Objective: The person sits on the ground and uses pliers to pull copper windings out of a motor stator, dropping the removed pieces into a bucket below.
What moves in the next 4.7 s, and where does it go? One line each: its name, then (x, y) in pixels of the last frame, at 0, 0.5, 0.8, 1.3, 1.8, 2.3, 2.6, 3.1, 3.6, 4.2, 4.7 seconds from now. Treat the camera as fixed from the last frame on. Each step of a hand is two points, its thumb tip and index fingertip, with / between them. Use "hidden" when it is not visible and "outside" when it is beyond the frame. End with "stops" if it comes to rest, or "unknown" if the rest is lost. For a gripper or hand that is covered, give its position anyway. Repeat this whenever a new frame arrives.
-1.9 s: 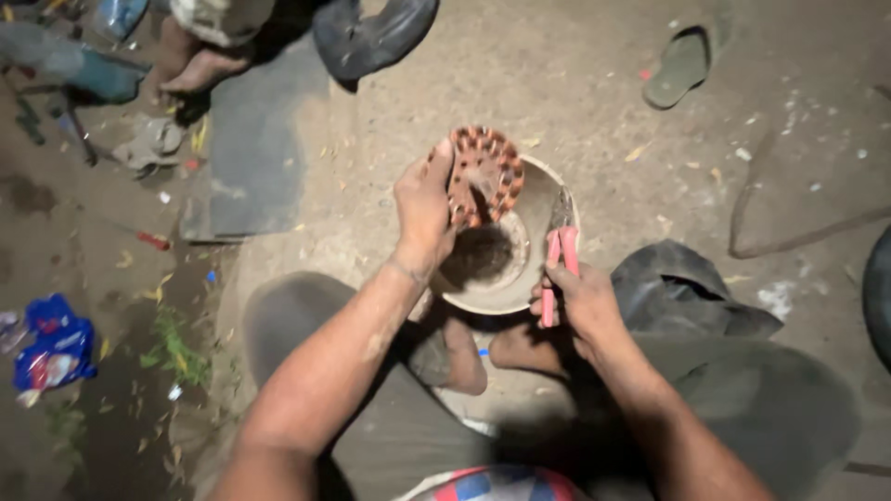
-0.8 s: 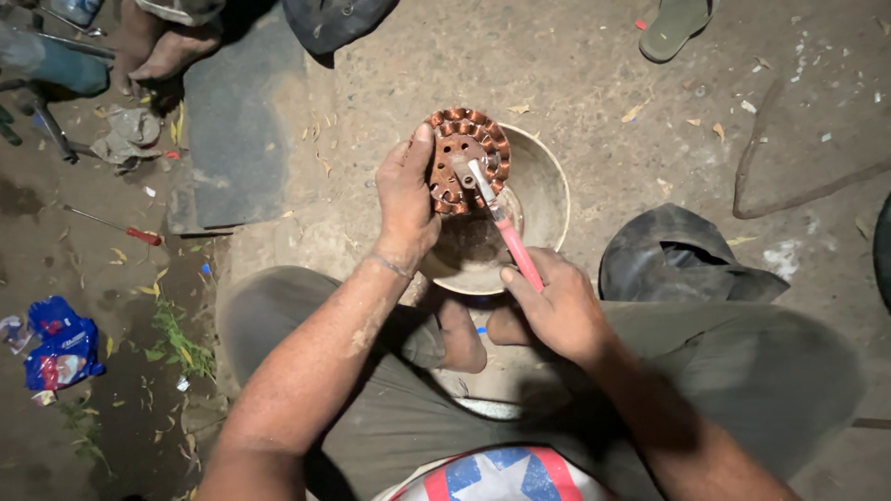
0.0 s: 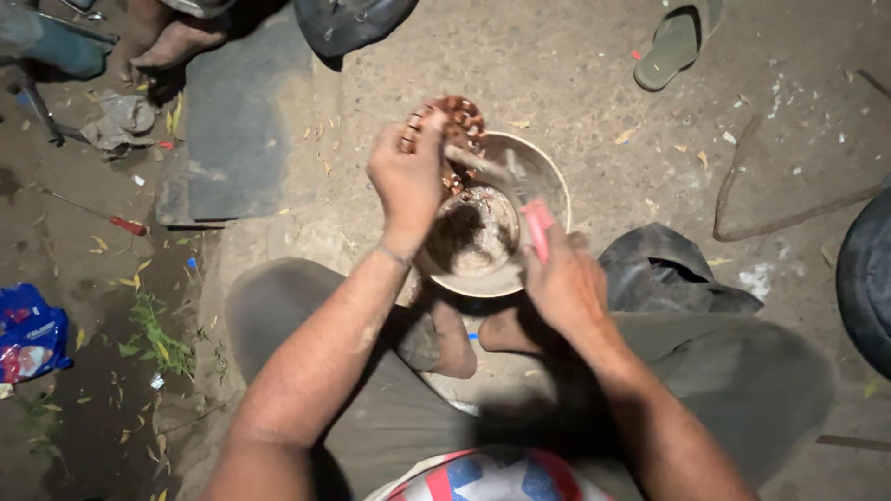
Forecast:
copper-wound motor stator: (445, 145) (448, 145) (458, 151) (469, 157) (473, 159) (481, 167) (463, 165) (468, 164) (466, 161) (466, 163) (471, 173)
pink-handled pliers: (533, 212) (534, 219) (535, 222) (531, 224) (524, 228) (529, 231) (522, 240) (512, 236) (517, 234) (516, 237) (510, 260)
left hand: (435, 118)/(425, 132) (400, 117)/(420, 120) (417, 120)/(433, 120) (428, 122)/(447, 121) (423, 124)/(450, 128) (484, 160)/(470, 157) (471, 178)/(463, 162) (477, 171)/(463, 162) (478, 169)/(467, 159) (480, 172)/(470, 158) (476, 186)/(474, 152)
right hand: (531, 254)/(551, 233) (536, 255)/(547, 238) (536, 262)/(530, 250) (536, 271)/(521, 260) (529, 275)/(514, 261) (535, 278)/(520, 264) (546, 283)/(523, 274) (541, 268)/(510, 268) (545, 267)/(511, 269) (527, 276)/(510, 265) (502, 315)/(496, 317)

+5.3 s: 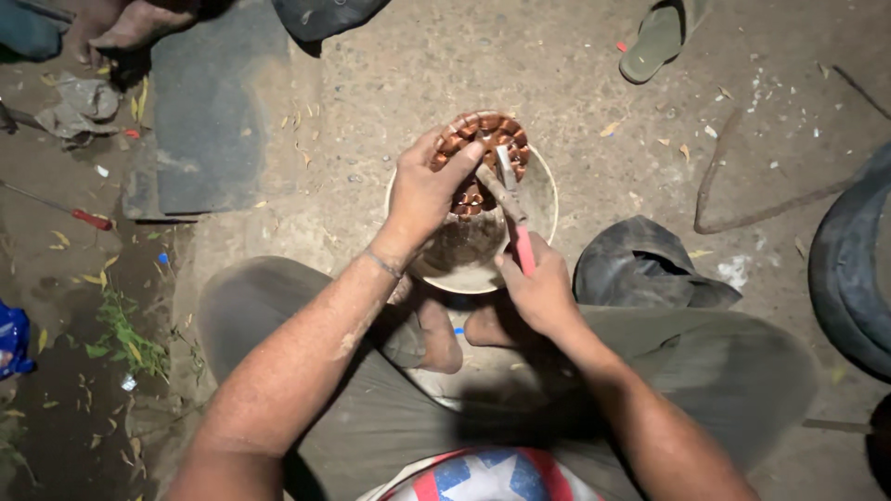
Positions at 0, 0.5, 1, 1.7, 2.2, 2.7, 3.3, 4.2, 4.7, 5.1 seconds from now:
copper-wound motor stator: (479, 160) (468, 161) (465, 152) (453, 166) (468, 161) (459, 168) (465, 157) (477, 180) (446, 159) (462, 164)
pink-handled pliers: (519, 231) (512, 221) (507, 228) (499, 253) (510, 225) (504, 228) (515, 236) (531, 195) (495, 250) (508, 249)
left hand: (476, 150)/(475, 131) (462, 152)/(463, 137) (464, 154)/(464, 132) (446, 164)/(452, 146) (461, 152)/(461, 134) (455, 155)/(455, 144) (460, 153)/(472, 131) (476, 147)/(480, 142) (423, 133)/(435, 127) (422, 138)/(438, 127)
right hand: (499, 259)/(512, 251) (509, 246)/(525, 230) (520, 267)/(491, 256) (495, 302)/(479, 292) (509, 249)/(516, 230) (495, 256)/(504, 235) (531, 289)/(498, 255) (512, 228)/(536, 207) (478, 278)/(469, 275) (516, 297)/(483, 248)

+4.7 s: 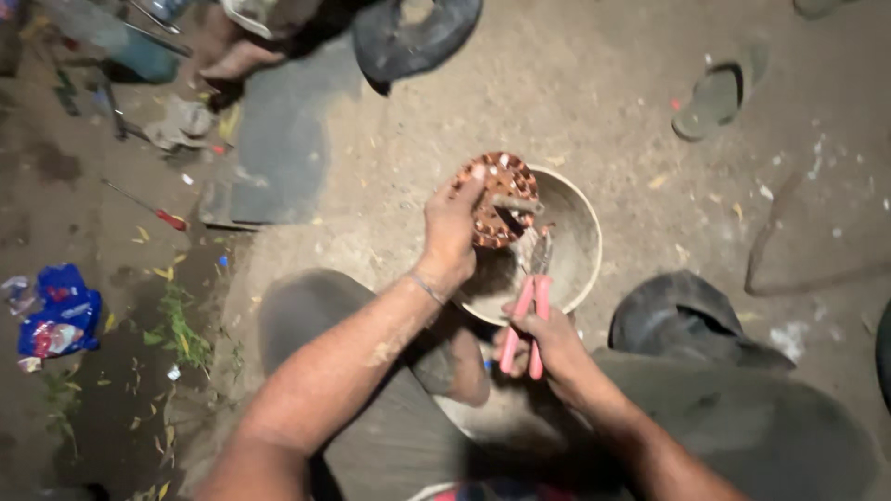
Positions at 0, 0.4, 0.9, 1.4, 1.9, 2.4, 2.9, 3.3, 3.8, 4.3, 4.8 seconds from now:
copper-wound motor stator: (496, 199) (510, 205) (519, 204) (514, 205) (514, 199) (522, 203) (511, 208) (497, 196) (503, 187) (509, 203) (499, 205)
pink-handled pliers: (535, 289) (548, 289) (558, 280) (559, 280) (554, 282) (553, 284) (542, 259) (539, 255) (558, 265) (539, 263) (536, 260)
left hand: (477, 173)/(489, 169) (476, 178)/(491, 169) (493, 177)/(512, 167) (491, 178)/(518, 161) (493, 179)/(515, 160) (513, 194)/(523, 169) (510, 205)/(503, 182) (486, 187)/(491, 174) (490, 180)/(500, 155) (496, 188)/(501, 177) (480, 186)/(492, 181)
right hand: (515, 314)/(506, 311) (552, 336)/(523, 286) (575, 353)/(527, 283) (585, 349)/(531, 286) (563, 332)/(520, 303) (530, 324)/(528, 309) (539, 281)/(557, 263) (528, 288)/(541, 276) (588, 308)/(545, 305) (519, 296)/(520, 285) (514, 300)/(509, 309)

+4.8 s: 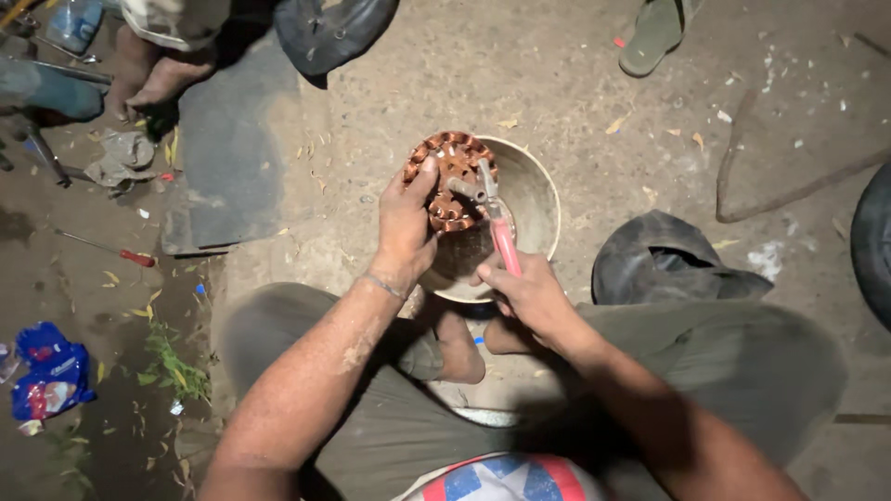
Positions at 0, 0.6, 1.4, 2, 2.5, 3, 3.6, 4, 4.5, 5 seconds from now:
copper-wound motor stator: (451, 180) (454, 183) (449, 172) (458, 180) (460, 166) (455, 164) (460, 161) (473, 160) (457, 166) (452, 156)
pink-handled pliers: (498, 228) (540, 240) (510, 243) (511, 248) (523, 228) (505, 231) (515, 232) (517, 231) (505, 224) (514, 228)
left hand: (428, 164)/(439, 156) (424, 166)/(438, 154) (437, 147)/(444, 138) (443, 159)/(450, 150) (435, 152)/(445, 135) (426, 148)/(441, 127) (437, 154)/(446, 123) (459, 162)/(459, 132) (452, 169)/(445, 144) (438, 153)/(448, 128)
right hand: (484, 273)/(482, 283) (519, 278)/(507, 291) (514, 289)/(491, 268) (518, 284)/(491, 271) (529, 302)/(493, 256) (538, 296)/(490, 264) (543, 267)/(527, 285) (499, 276)/(513, 296) (492, 262)/(502, 258) (547, 256)/(510, 273)

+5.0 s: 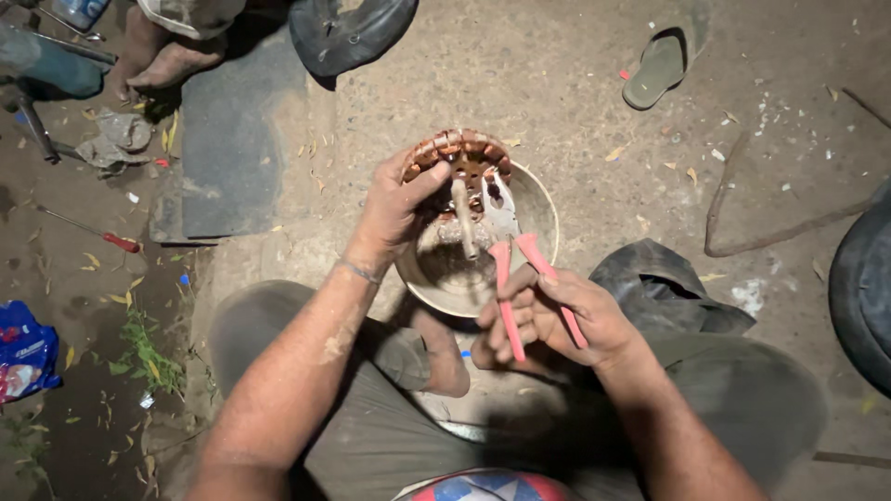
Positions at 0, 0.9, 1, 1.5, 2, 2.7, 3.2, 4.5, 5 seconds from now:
copper-wound motor stator: (457, 173) (447, 204) (448, 200) (450, 190) (456, 184) (455, 182) (457, 180) (449, 186) (449, 176)
pink-handled pliers: (512, 249) (493, 256) (492, 257) (491, 275) (499, 258) (495, 252) stops
left hand: (444, 169)/(455, 144) (438, 197)/(445, 183) (432, 190)/(438, 173) (428, 177)/(441, 160) (431, 167)/(450, 154) (427, 168)/(447, 147) (426, 166)/(450, 144) (440, 178)/(441, 162) (429, 166)/(441, 141)
right hand: (543, 279)/(505, 293) (478, 292)/(489, 280) (472, 290)/(475, 291) (474, 315)/(466, 312) (501, 332)/(470, 290) (514, 312)/(474, 284) (520, 315)/(480, 274) (492, 279)/(513, 261) (540, 306)/(490, 284)

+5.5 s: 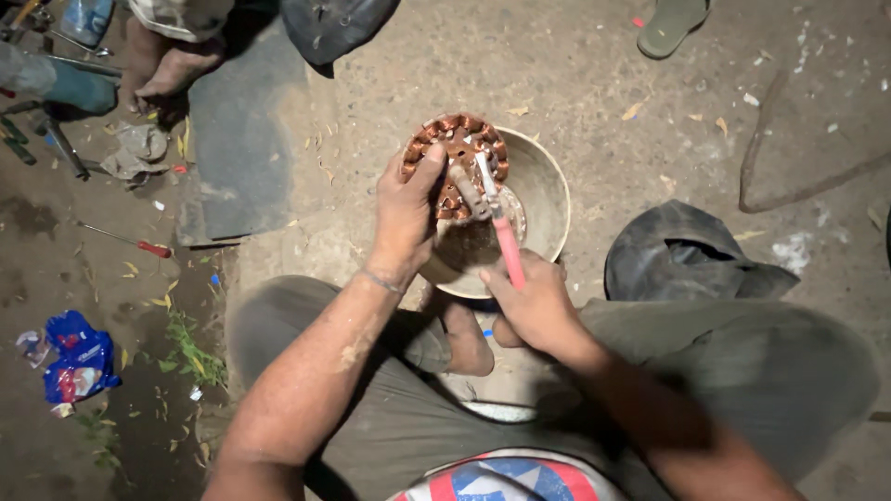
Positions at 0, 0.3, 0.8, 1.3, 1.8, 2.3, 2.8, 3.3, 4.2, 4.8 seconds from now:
copper-wound motor stator: (455, 164) (449, 175) (448, 173) (443, 168) (451, 162) (444, 153) (453, 153) (473, 156) (443, 158) (451, 161)
pink-handled pliers: (501, 225) (505, 215) (506, 222) (510, 242) (501, 233) (503, 224) (510, 239) (519, 221) (500, 218) (505, 230)
left hand: (435, 150)/(445, 136) (428, 159)/(438, 151) (415, 154)/(438, 145) (415, 151)/(430, 147) (419, 144)/(435, 127) (407, 139)/(428, 108) (418, 142)/(441, 107) (459, 150)/(459, 123) (421, 147)/(430, 126) (439, 151)/(440, 127)
right hand: (489, 275)/(502, 276) (504, 259)/(509, 235) (498, 259)/(505, 239) (503, 293)/(494, 292) (514, 290)/(478, 267) (544, 282)/(490, 269) (537, 298)/(532, 326) (499, 259)/(511, 257) (509, 268)/(486, 248) (496, 282)/(501, 306)

